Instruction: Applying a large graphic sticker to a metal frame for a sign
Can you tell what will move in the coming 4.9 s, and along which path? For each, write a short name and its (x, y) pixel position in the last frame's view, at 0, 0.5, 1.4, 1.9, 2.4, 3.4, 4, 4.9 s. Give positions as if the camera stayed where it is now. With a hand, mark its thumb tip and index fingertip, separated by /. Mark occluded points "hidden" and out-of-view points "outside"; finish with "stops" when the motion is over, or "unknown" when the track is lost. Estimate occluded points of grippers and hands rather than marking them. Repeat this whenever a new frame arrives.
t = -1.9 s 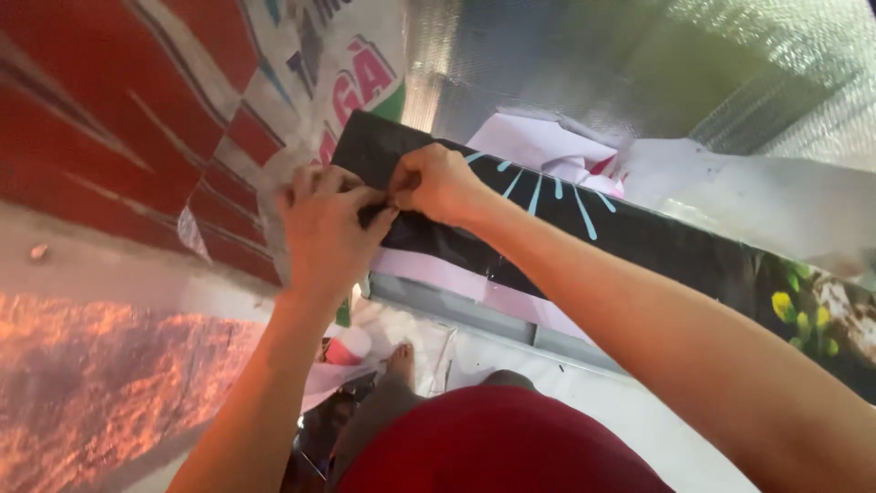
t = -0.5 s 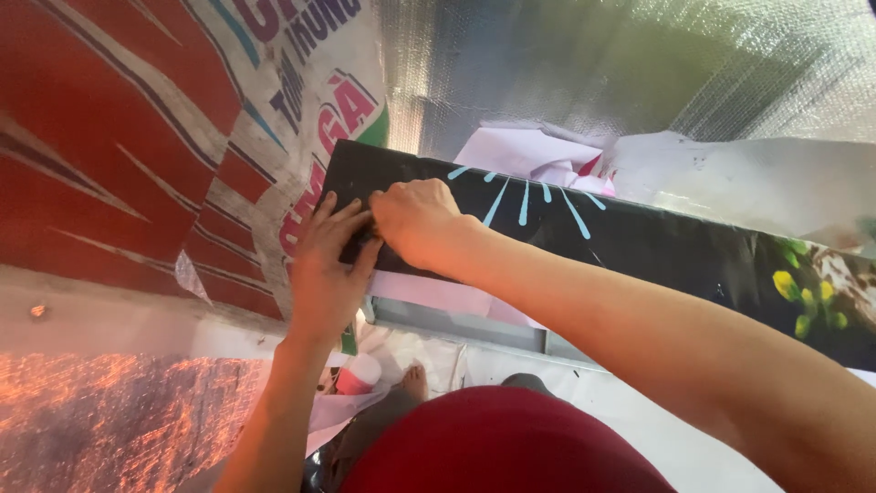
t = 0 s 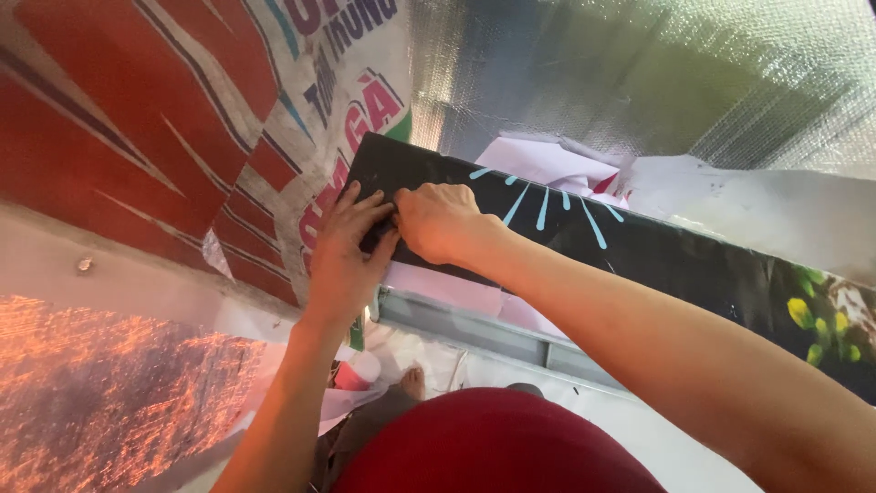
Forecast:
right hand: (409, 217)/(416, 219) (403, 214)/(420, 228) (405, 218)/(405, 223) (416, 214)/(410, 218) (403, 213)/(408, 223) (393, 219)/(403, 207) (413, 222)/(418, 214) (411, 225)/(407, 212)

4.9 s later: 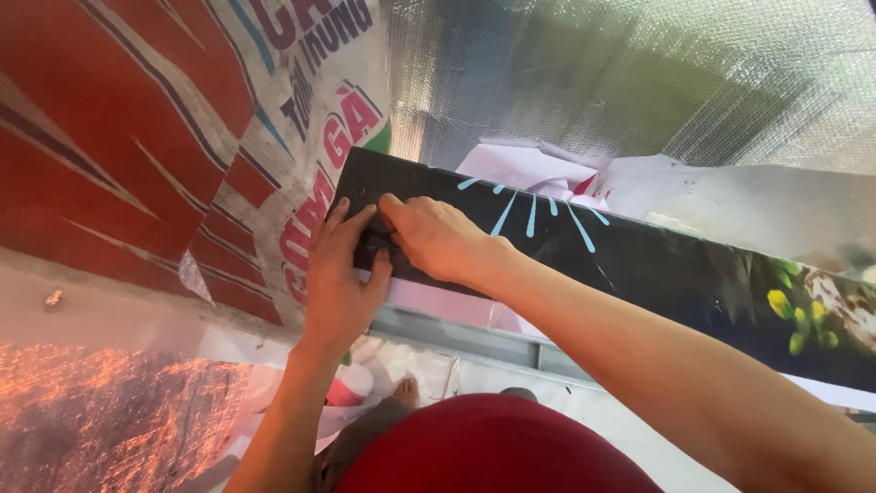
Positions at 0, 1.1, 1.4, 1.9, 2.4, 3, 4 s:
left hand: (384, 252)/(374, 211) (392, 251)/(383, 214) (394, 253)/(386, 214) (396, 255)/(388, 216) (395, 257)/(388, 215) (396, 256)/(390, 216) (403, 235)/(391, 230)
right hand: (398, 236)/(393, 223) (401, 239)/(404, 222) (408, 238)/(406, 224) (419, 249)/(403, 218) (417, 239)/(415, 238) (408, 239)/(413, 238) (465, 258)/(470, 220)

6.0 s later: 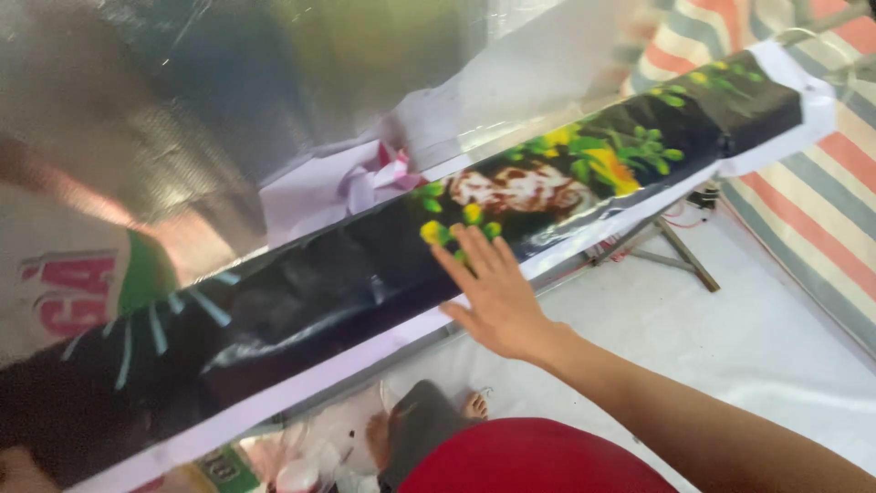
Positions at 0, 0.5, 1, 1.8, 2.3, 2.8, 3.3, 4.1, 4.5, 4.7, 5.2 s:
right hand: (441, 310)/(436, 248) (528, 225)/(515, 220) (753, 128)/(735, 127) (814, 108)/(810, 125) (834, 80)/(812, 113) (836, 72)/(813, 114) (808, 95)/(784, 120) (813, 100)/(811, 85) (820, 94)/(821, 87) (826, 92)/(824, 82) (818, 94)/(818, 87)

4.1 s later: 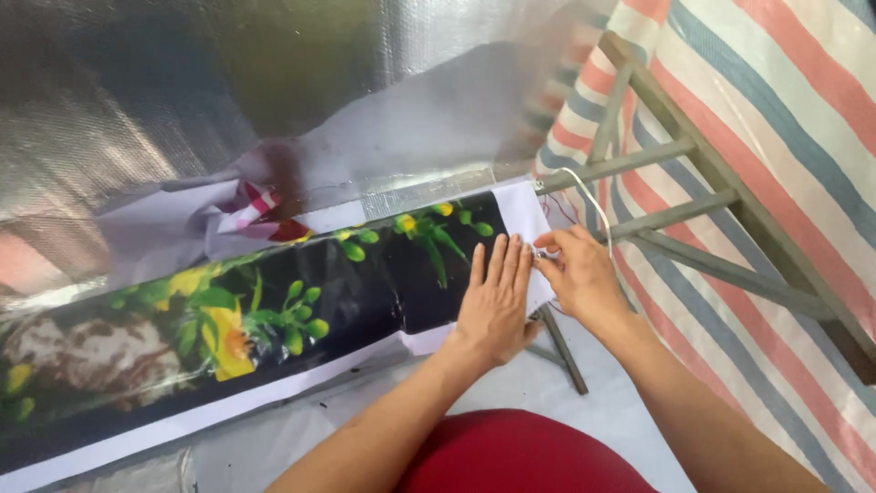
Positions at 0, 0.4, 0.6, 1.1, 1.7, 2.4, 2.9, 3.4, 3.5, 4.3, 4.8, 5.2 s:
left hand: (540, 328)/(525, 252) (531, 339)/(527, 251) (526, 340)/(527, 250) (518, 339)/(527, 251) (515, 339)/(526, 252) (515, 338)/(526, 251) (515, 337)/(526, 252) (515, 334)/(526, 251) (515, 333)/(528, 251) (550, 292)/(541, 254) (543, 253)/(547, 250) (543, 256)/(545, 247)
right hand: (538, 264)/(535, 247) (544, 260)/(544, 252) (543, 261)/(541, 249) (543, 259)/(544, 251) (543, 259)/(547, 251) (543, 259)/(545, 250) (538, 255)/(550, 252) (543, 257)/(546, 251) (543, 257)/(547, 250) (563, 249)/(556, 237) stops

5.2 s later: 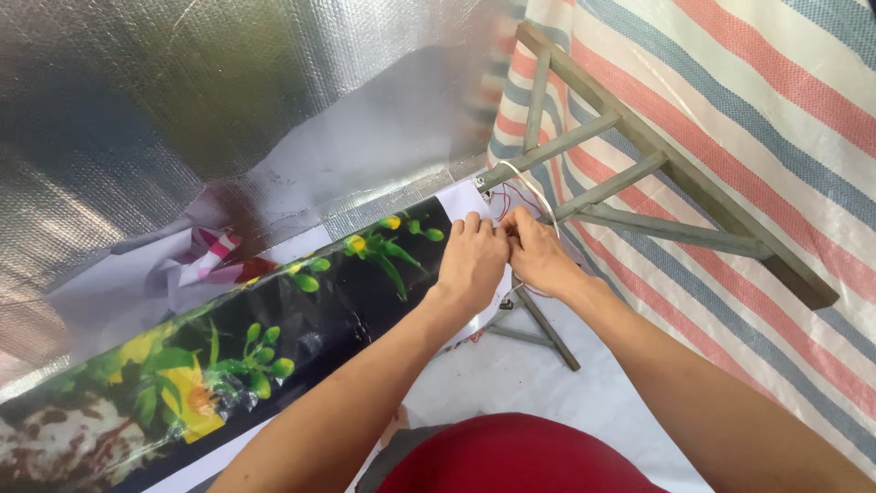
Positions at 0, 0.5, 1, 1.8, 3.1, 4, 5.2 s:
metal sign frame covered with black floral graphic: (185, 394) (185, 394) (185, 394) (185, 394) (185, 394) (185, 394) outside
left hand: (494, 251)/(494, 242) (492, 261)/(489, 243) (490, 258)/(495, 243) (492, 257)/(490, 245) (479, 370)/(454, 322) outside outside
right hand: (511, 240)/(503, 231) (512, 240)/(502, 234) (515, 238)/(505, 235) (519, 253)/(502, 234) (498, 313)/(474, 261) (330, 345)/(304, 333) (168, 331)/(229, 303)

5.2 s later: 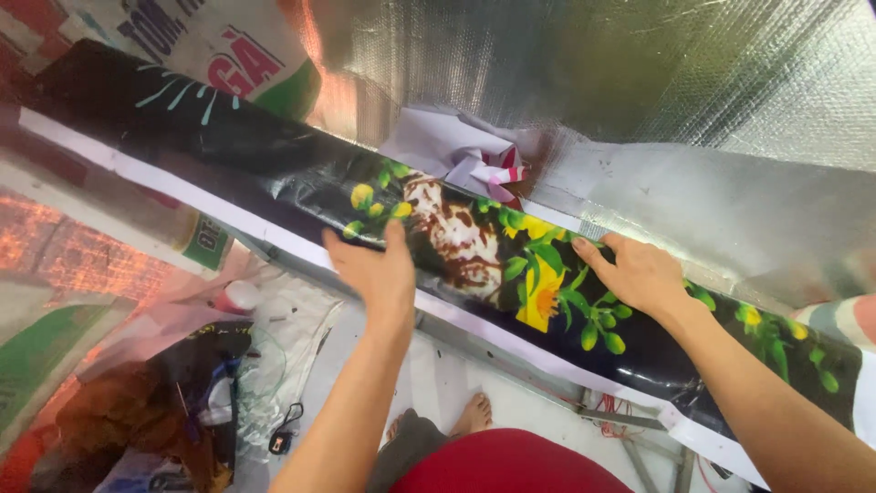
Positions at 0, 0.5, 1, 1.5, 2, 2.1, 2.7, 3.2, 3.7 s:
metal sign frame covered with black floral graphic: (431, 240) (433, 240) (425, 248) (385, 305) (326, 402) (313, 426) (295, 473) outside (262, 486)
left hand: (397, 230)/(331, 240) (389, 224)/(370, 243) (384, 236)/(369, 251) (341, 306)/(338, 308) (275, 406)/(275, 398) (259, 422)/(263, 416) (162, 437)/(208, 427) (156, 454)/(212, 427) (142, 482)/(197, 454)
right hand: (575, 241)/(598, 253) (575, 239)/(600, 251) (568, 239)/(593, 261) (549, 333)/(579, 333) (509, 449)/(520, 446) (492, 475)/(501, 470) outside outside outside

